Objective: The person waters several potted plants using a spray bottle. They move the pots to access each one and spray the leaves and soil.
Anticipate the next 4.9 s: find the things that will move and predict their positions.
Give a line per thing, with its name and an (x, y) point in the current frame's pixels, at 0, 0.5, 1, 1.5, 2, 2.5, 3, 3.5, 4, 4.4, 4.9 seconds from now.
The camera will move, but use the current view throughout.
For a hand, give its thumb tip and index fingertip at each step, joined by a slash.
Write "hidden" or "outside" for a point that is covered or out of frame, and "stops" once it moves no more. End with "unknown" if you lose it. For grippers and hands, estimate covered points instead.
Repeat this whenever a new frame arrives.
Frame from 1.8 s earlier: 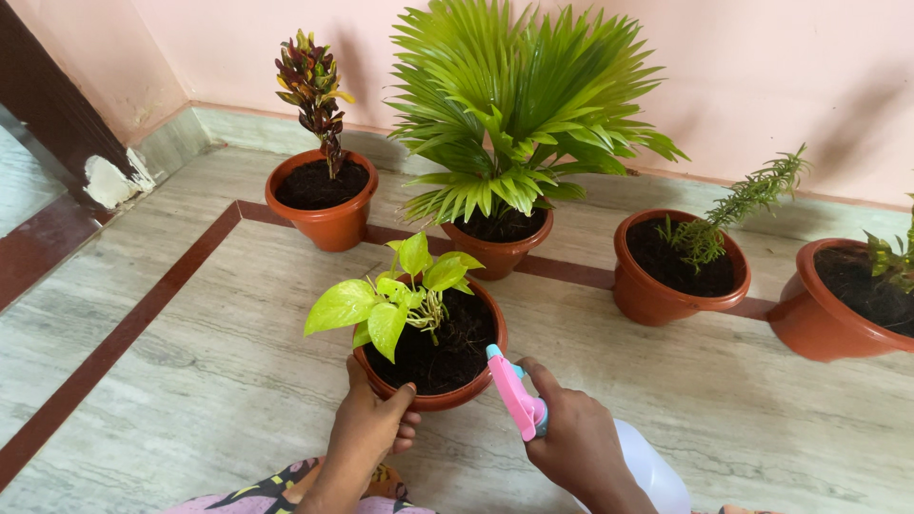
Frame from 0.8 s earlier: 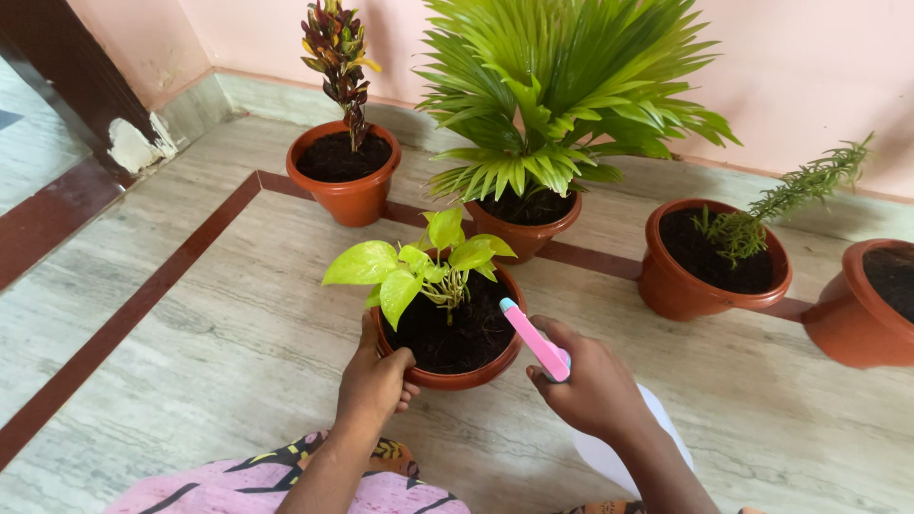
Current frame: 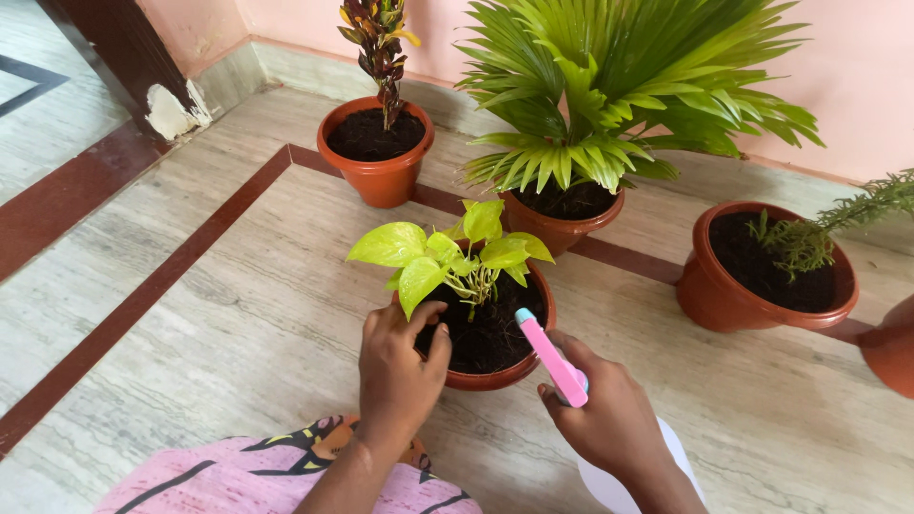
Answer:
white spray bottle with pink and blue trigger head: (574, 385) (565, 390) (552, 400) (550, 399) (553, 399) (561, 394) (574, 386) stops
left hand: (443, 329)/(441, 306) (458, 337)/(455, 313) (460, 337)/(461, 314) (460, 339)/(462, 318) (462, 339)/(465, 319) (432, 326)/(432, 305) (417, 338)/(390, 301) (423, 347)/(398, 303) (421, 340)/(405, 295) (420, 335)/(412, 299) (424, 331)/(404, 325)
right hand: (540, 389)/(544, 327) (537, 390)/(542, 337) (523, 401)/(521, 343) (531, 405)/(527, 353) (530, 404)/(530, 360) (536, 397)/(538, 342) (546, 389)/(551, 333) stops

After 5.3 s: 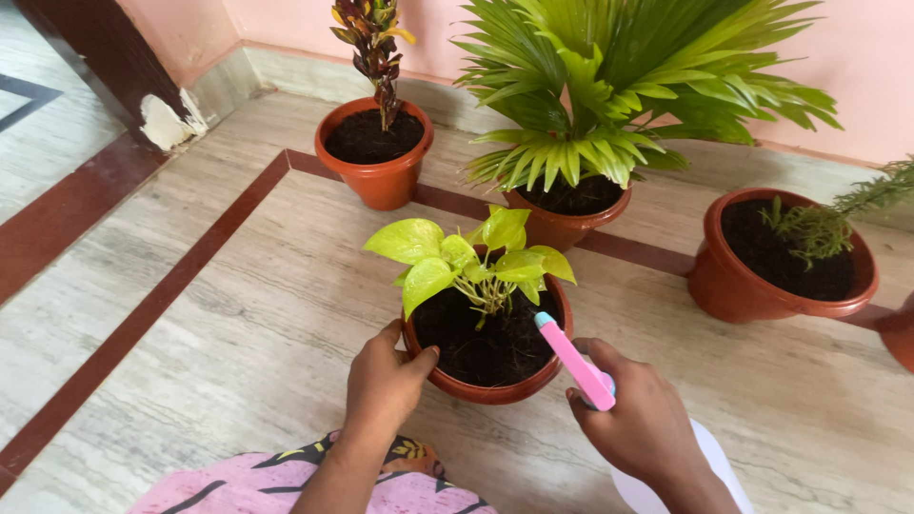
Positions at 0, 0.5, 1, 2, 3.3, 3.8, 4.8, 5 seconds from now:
white spray bottle with pink and blue trigger head: (597, 388) (593, 388) (599, 400) (603, 387) (612, 408) (609, 411) (600, 410) (591, 408)
left hand: (434, 350)/(408, 322) (423, 337)/(398, 307) (423, 322)/(398, 302) (496, 277)/(489, 255) (492, 281)/(503, 271) (491, 284)/(498, 267) (458, 292)/(459, 311) (454, 297)/(448, 301)
right hand: (568, 392)/(570, 341) (561, 393)/(561, 334) (557, 397)/(561, 328) (558, 383)/(561, 312) (567, 406)/(580, 348) (562, 402)/(572, 337) (554, 410)/(559, 342) (548, 411)/(552, 341)

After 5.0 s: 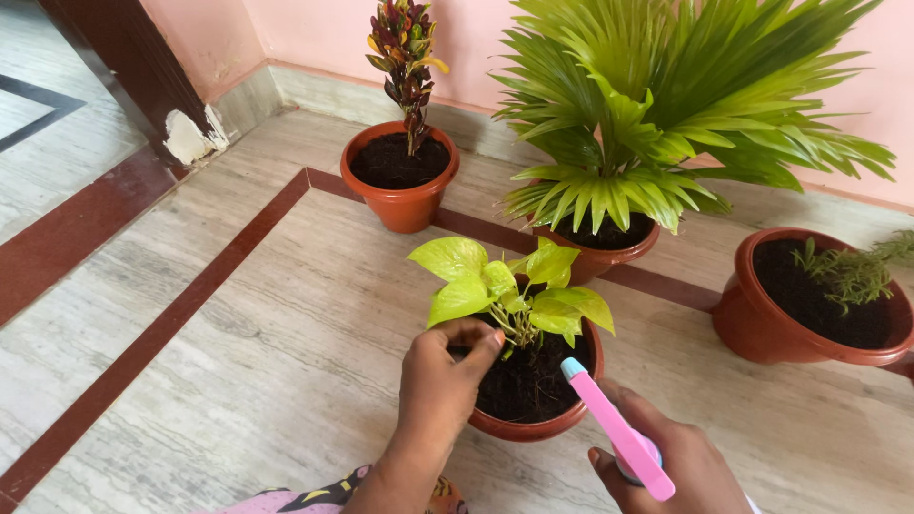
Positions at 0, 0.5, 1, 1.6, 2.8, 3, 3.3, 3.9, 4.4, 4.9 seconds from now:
white spray bottle with pink and blue trigger head: (638, 457) (628, 459) (629, 467) (638, 464) (621, 384) (602, 376) (597, 369) (638, 399) (667, 424) (667, 420)
left hand: (496, 333)/(488, 336) (500, 339)/(492, 325) (511, 343)/(497, 312) (505, 345)/(496, 316) (450, 310)/(452, 248) (451, 317)/(454, 251) (451, 315)/(455, 254) (461, 318)/(468, 268) (461, 317)/(470, 284) (462, 319)/(468, 289)
right hand: (592, 458)/(593, 380) (583, 457)/(584, 376) (585, 460)/(585, 382) (592, 458)/(597, 381) (574, 396)/(586, 332) (557, 386)/(569, 312) (560, 384)/(562, 330) (584, 400)/(602, 344) (618, 418)/(639, 350) (630, 417)/(638, 354)

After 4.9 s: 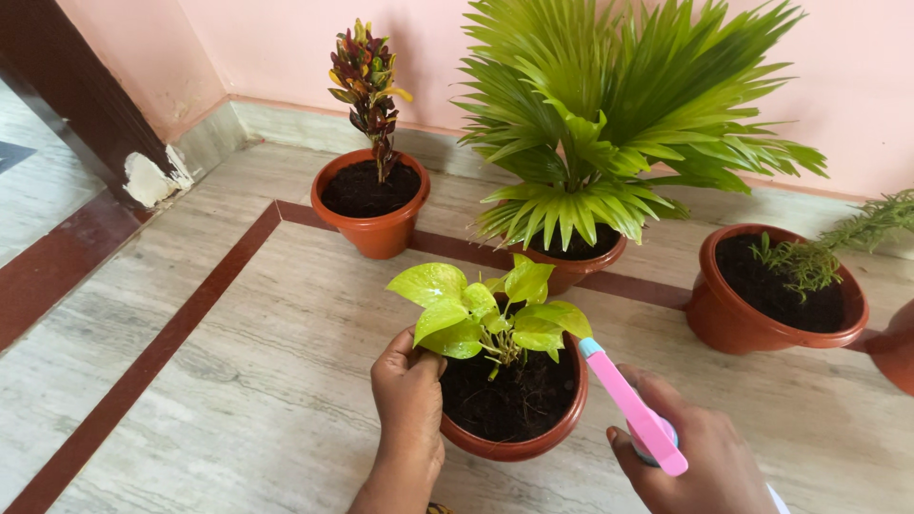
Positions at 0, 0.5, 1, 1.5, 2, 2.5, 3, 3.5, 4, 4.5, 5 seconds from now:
white spray bottle with pink and blue trigger head: (654, 435) (652, 439) (649, 449) (622, 465) (611, 483) (609, 486) (628, 472) (634, 461) (635, 462) (629, 464) (633, 456)
left hand: (442, 351)/(445, 320) (442, 351)/(446, 323) (441, 353)/(449, 323) (458, 350)/(457, 330) (418, 347)/(415, 328) (429, 363)/(422, 346) (440, 392)/(429, 352) (426, 376)/(411, 336) stops
right hand: (617, 437)/(619, 370) (620, 433)/(618, 369) (606, 455)/(602, 388) (591, 473)/(573, 403) (597, 499)/(562, 429) (598, 506)/(556, 434) (597, 489)/(575, 421) (601, 475)/(589, 409) (605, 479)/(589, 416) (606, 488)/(589, 426) (601, 475)/(589, 416)

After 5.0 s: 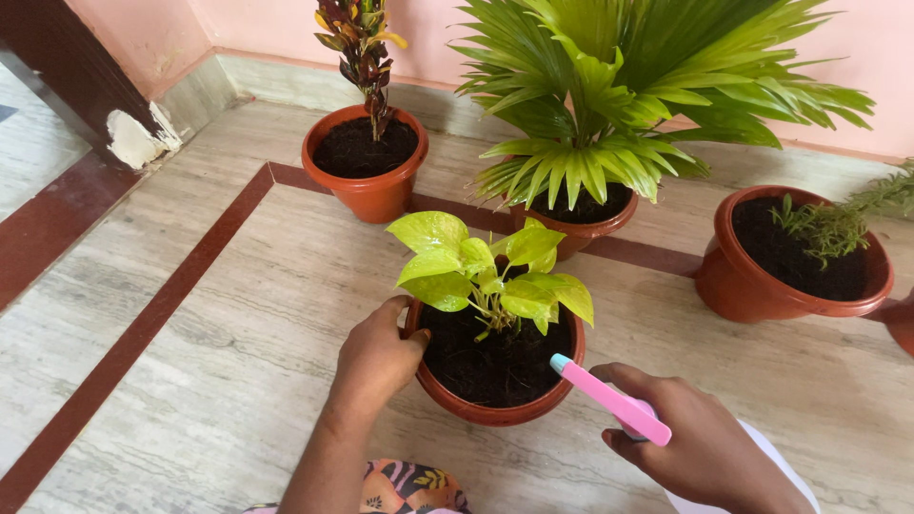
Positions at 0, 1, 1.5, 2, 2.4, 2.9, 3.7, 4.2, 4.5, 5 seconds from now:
white spray bottle with pink and blue trigger head: (640, 420) (638, 420) (635, 423) (638, 416) (639, 415) (643, 414) (623, 412) (626, 408) (630, 407) (632, 403)
terracotta-colored pot with lime-green pothos: (496, 344) (485, 337) (485, 335) (484, 334) (486, 335) (484, 334) (482, 328) stops
left hand: (425, 336)/(409, 301) (413, 331)/(385, 299) (413, 327)/(388, 298) (410, 324)/(402, 335) (434, 366)/(402, 373) (427, 364)/(403, 355) (410, 338)/(404, 316) (404, 333)/(401, 306) (400, 320)/(397, 292) (400, 317)/(401, 318)
right hand: (606, 438)/(594, 379) (613, 445)/(597, 382) (618, 454)/(600, 398) (609, 437)/(592, 374) (611, 437)/(594, 373) (612, 433)/(600, 368) (589, 433)/(590, 375) (591, 423)/(584, 362) (591, 420)/(584, 353) (599, 414)/(588, 351)

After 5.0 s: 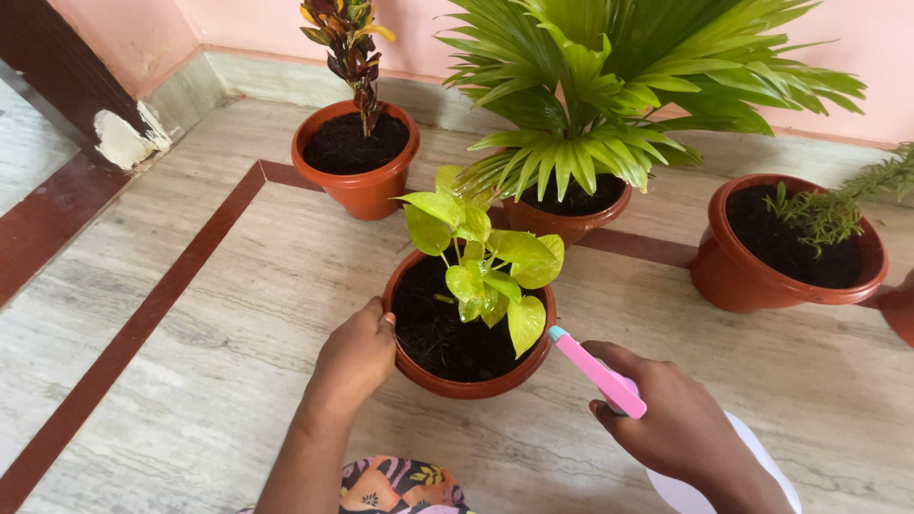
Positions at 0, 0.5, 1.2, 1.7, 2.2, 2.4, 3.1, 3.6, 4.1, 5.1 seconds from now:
left hand: (389, 313)/(391, 314) (420, 363)/(369, 309) (406, 352)/(378, 295) (401, 339)/(387, 279) (399, 333)/(384, 276) (398, 332)/(382, 280) (423, 354)/(393, 318) (426, 356)/(396, 317) (415, 344)/(390, 299) (406, 340)/(384, 290)

